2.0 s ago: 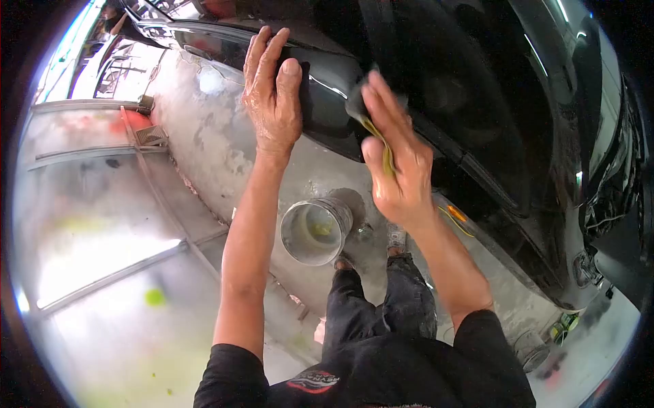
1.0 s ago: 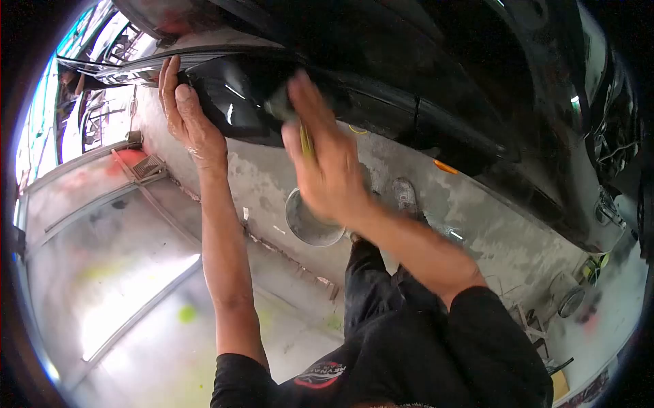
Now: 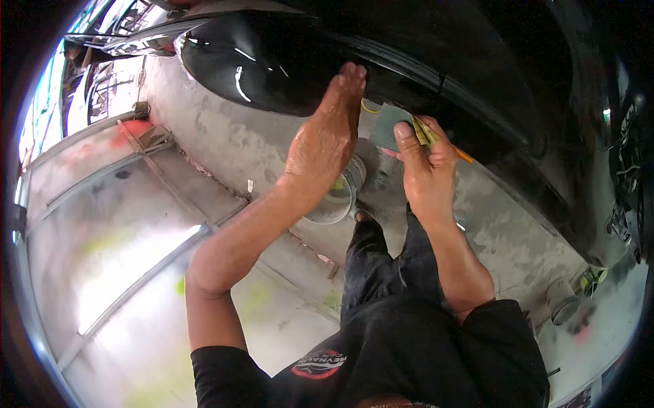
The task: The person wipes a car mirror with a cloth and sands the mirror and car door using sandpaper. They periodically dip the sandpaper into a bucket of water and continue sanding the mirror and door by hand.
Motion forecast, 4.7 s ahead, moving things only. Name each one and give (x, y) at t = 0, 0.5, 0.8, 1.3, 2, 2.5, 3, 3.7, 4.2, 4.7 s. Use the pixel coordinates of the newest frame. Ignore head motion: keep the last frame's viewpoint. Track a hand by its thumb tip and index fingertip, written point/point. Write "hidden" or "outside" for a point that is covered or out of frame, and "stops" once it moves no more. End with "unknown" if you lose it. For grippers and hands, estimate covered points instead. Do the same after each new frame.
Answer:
folded gray sandpaper with yellow backing: (396, 128) (375, 115) (371, 161) (374, 148) (358, 87) (351, 86) (343, 81) (403, 148) (408, 129) (391, 118)
left hand: (341, 126)/(356, 84) (365, 157)/(360, 141) (348, 154)/(352, 150) (345, 139)/(345, 114) (340, 150)/(340, 114) (326, 189)/(327, 168) (332, 180)/(333, 162) (342, 111)/(355, 85) (352, 120)/(306, 108) (381, 157)/(355, 136)
right hand: (398, 126)/(395, 129) (371, 118)/(369, 121) (358, 175)/(366, 147) (358, 156)/(368, 143) (364, 98)/(360, 74) (366, 100)/(349, 70) (364, 96)/(340, 66) (389, 144)/(403, 133) (399, 125)/(399, 112) (384, 121)/(385, 105)

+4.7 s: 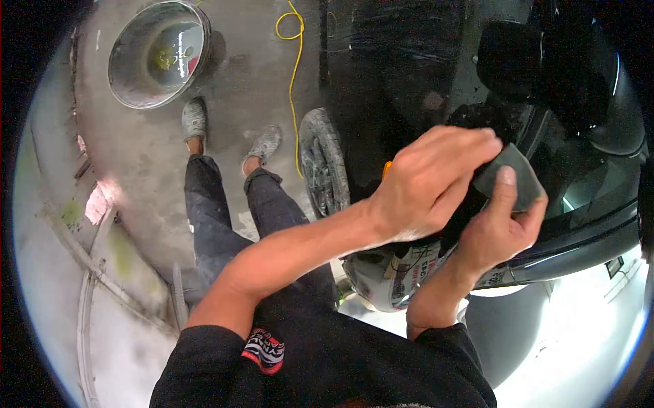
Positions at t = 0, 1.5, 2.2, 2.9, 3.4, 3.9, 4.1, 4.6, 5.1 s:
folded gray sandpaper with yellow backing: (513, 176) (526, 41) (536, 61) (530, 33) (550, 37) (529, 26) (537, 10) hidden hidden
left hand: (469, 177)/(489, 137) (540, 52)/(527, 51) (516, 76)/(525, 33) (499, 35)/(526, 17) (523, 33)/(540, 33) (509, 33)/(525, 13) (506, 11)/(524, 1) unknown
right hand: (508, 168)/(517, 162) (594, 179)/(598, 170) (637, 163)/(642, 163) (638, 159)/(643, 155) (638, 155)/(642, 157) (632, 137)/(637, 138) (629, 130)/(637, 134) (625, 158)/(630, 145) (627, 157)/(630, 142)

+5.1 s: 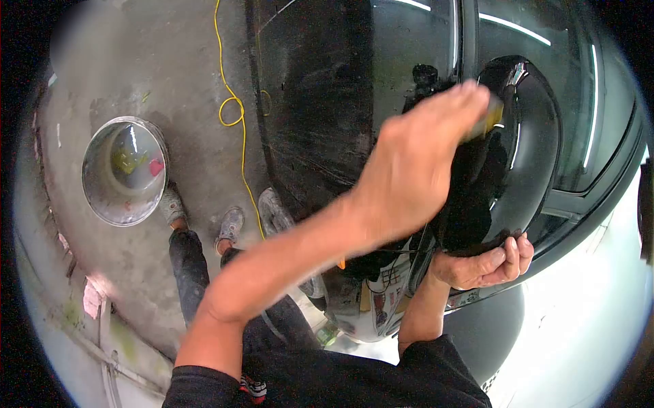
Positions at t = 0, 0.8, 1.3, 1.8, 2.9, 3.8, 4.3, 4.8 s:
folded gray sandpaper with yellow backing: (484, 116) (539, 123) (533, 208) (540, 245) (476, 206) (432, 288) (467, 295) (430, 264)
left hand: (457, 133)/(483, 97) (499, 126)/(538, 106) (508, 207)/(545, 189) (523, 249)/(553, 230) (452, 231)/(481, 190) (452, 301)/(453, 251) (432, 312)/(434, 268) (197, 277)/(191, 256)
right hand: (501, 253)/(509, 237) (500, 251)/(506, 234) (497, 253)/(505, 242) (504, 263)/(523, 246) (503, 309)/(520, 276) (433, 287)/(436, 269) (452, 285)/(465, 283) (430, 255)/(434, 257)

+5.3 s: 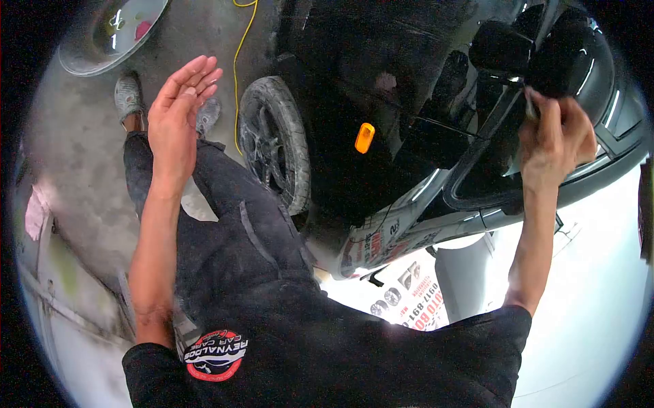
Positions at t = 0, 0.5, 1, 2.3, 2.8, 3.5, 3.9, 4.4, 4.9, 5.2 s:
folded gray sandpaper with yellow backing: (531, 105) (524, 92) (528, 110) (431, 181) (514, 115) (534, 114) (542, 105) (556, 109) (588, 140) (586, 139)
left hand: (191, 84)/(202, 60) (206, 73)/(217, 51) (193, 64)/(205, 42) (535, 89)/(609, 135) (606, 156)/(628, 131) (600, 157)/(612, 131) (601, 154)/(613, 128) (602, 155)/(615, 127) (603, 152)/(613, 123) (606, 147)/(610, 122)
right hand: (532, 111)/(536, 95) (525, 97)/(525, 70) (521, 99)/(523, 82) (437, 173)/(431, 162) (523, 113)/(516, 108) (528, 120)/(534, 111) (538, 107)/(537, 108) (550, 113)/(554, 110) (577, 139)/(589, 144) (575, 141)/(591, 139)

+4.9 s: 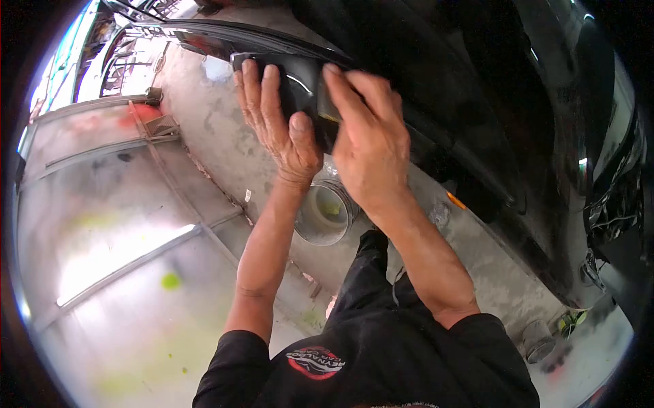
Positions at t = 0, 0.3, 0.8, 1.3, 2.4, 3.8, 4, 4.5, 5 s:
folded gray sandpaper with yellow backing: (327, 100) (334, 87) (301, 81) (235, 65) (377, 159) (295, 241) (302, 234) (330, 225) (329, 223)
left hand: (300, 114)/(271, 65) (293, 111)/(276, 65) (225, 68)/(225, 45) (234, 135)/(238, 116) (284, 126)/(264, 126) (296, 239)/(298, 236) (302, 233)/(304, 230) (328, 222)/(331, 219) (327, 222)/(329, 219)
right hand: (340, 120)/(335, 72) (353, 97)/(329, 62) (331, 88)/(286, 54) (254, 62)/(227, 49) (397, 163)/(348, 138) (291, 236)/(298, 236) (300, 229)/(307, 229) (325, 198)/(330, 189) (356, 197)/(354, 186)

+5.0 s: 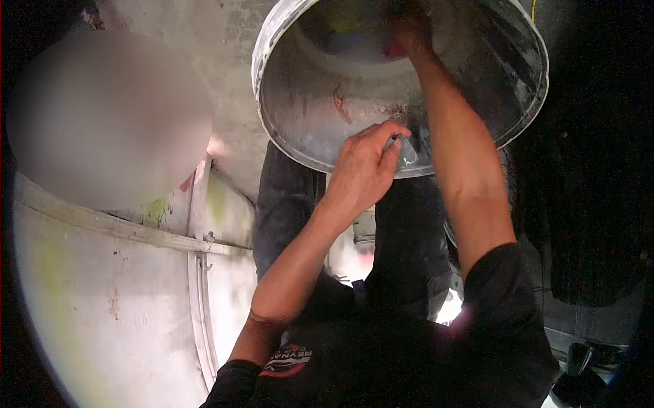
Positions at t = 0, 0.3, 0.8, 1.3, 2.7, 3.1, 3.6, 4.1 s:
folded gray sandpaper with yellow backing: (403, 149) (380, 124) (352, 111) (384, 142) (366, 125) (353, 114) (344, 121) (377, 138)
bunch of wet gray and yellow sandpaper sheets: (345, 22) (379, 62) (430, 78) hidden (437, 89) (436, 96) (382, 126) (436, 49)
left hand: (396, 141)/(403, 131) (383, 112)/(388, 112) (360, 98)/(353, 74) (380, 145)/(382, 116) (379, 106)/(376, 97) (370, 105)/(366, 91) (338, 100)/(318, 74) (395, 136)/(387, 135)
right hand: (379, 24)/(395, 5) (380, 43)/(384, 37) (435, 86)/(426, 79) (396, 8)/outside (443, 119)/(443, 101) (440, 126)/(445, 112) (412, 132)/(394, 99) (431, 62)/(430, 48)

